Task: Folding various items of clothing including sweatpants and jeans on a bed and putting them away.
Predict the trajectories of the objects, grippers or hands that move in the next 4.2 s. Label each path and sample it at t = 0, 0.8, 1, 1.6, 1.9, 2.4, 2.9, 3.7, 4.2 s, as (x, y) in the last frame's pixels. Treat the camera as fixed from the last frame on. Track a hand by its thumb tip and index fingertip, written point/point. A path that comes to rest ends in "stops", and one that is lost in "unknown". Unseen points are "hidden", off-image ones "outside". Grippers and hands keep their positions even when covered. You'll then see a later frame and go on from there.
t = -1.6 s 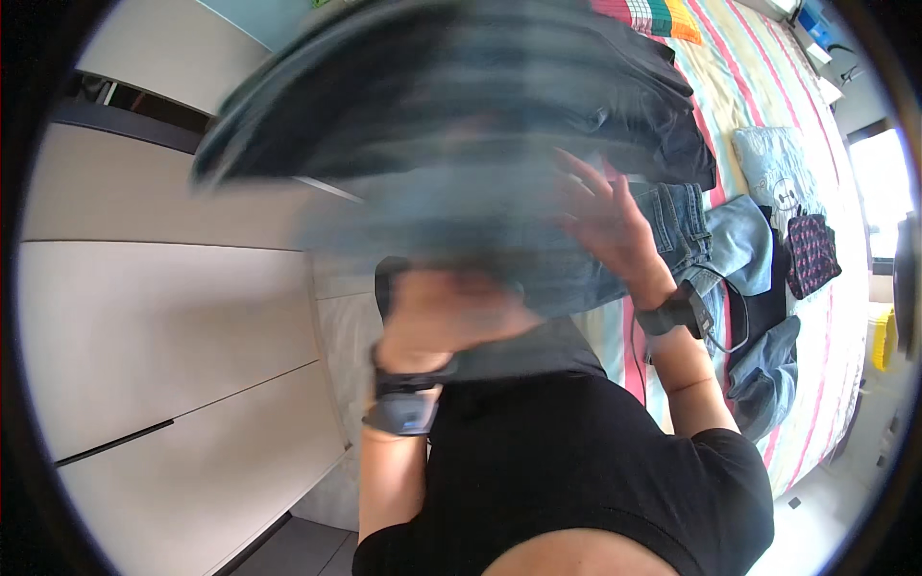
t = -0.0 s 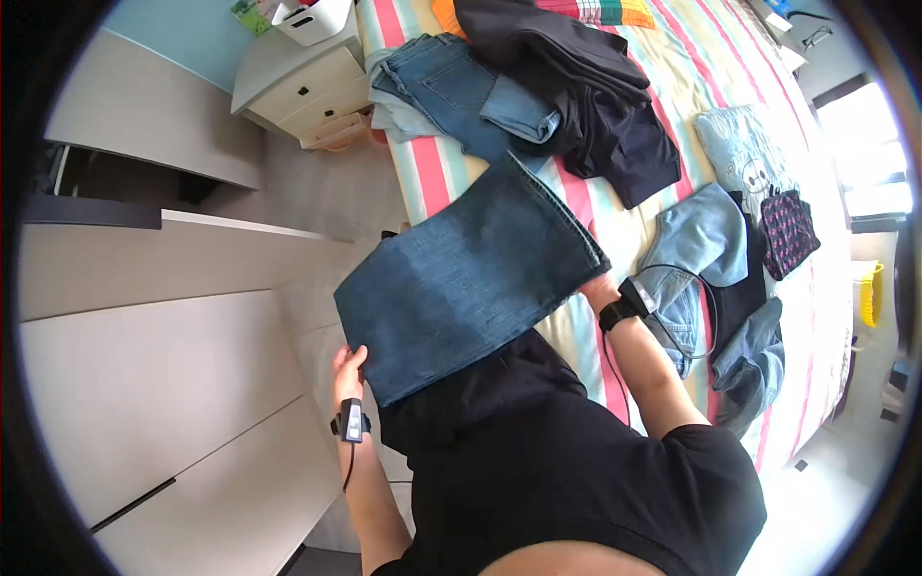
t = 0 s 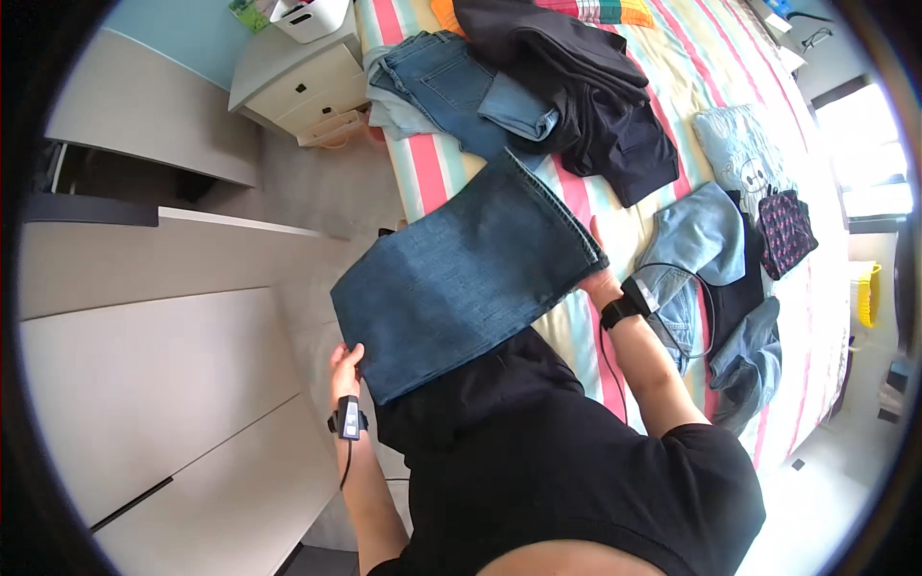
dark blue jeans: (465, 279) (468, 278) (466, 276) (458, 283) (464, 282) (477, 263) (405, 261) (451, 286) (455, 285)
left hand: (359, 344)/(358, 338) (365, 346)/(348, 340) (396, 371)/(362, 346) (375, 370)/(362, 363) (377, 370)/(363, 359) (386, 362)/(373, 349) (322, 338)/(349, 293) (380, 348)/(349, 341) (365, 335)/(364, 326)
right hand: (583, 221)/(561, 221) (581, 258)/(578, 249) (586, 259)/(593, 249) (597, 266)/(606, 259) (580, 286)/(578, 289) (565, 247)/(558, 220) (476, 349)/(436, 311) (564, 231)/(571, 213) (562, 221)/(571, 213)

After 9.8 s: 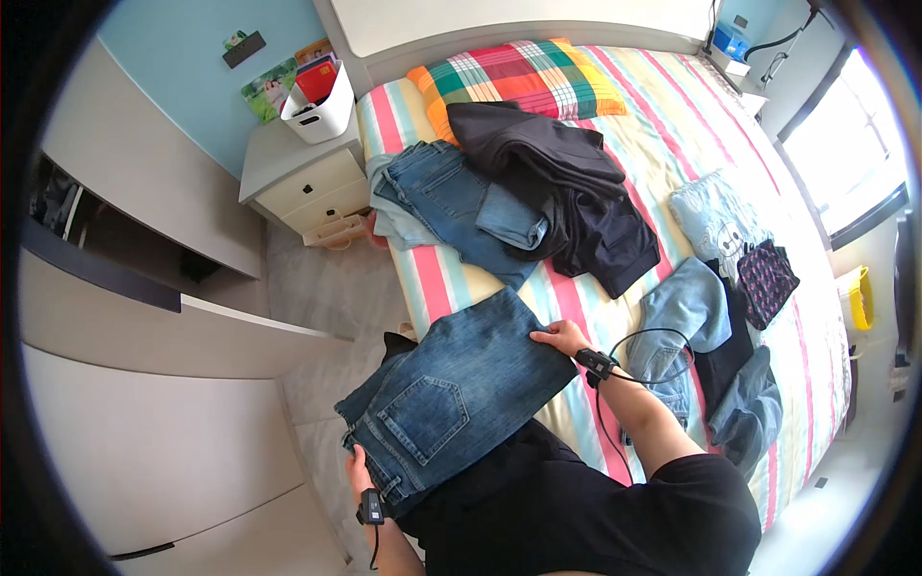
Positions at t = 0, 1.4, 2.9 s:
dark gray sweatpants: (536, 148) (533, 151) (673, 308)
black pants: (604, 239) (604, 239) (577, 187)
right hand: (534, 336)/(548, 340) (596, 155)/(593, 143) (543, 187)/(556, 177)

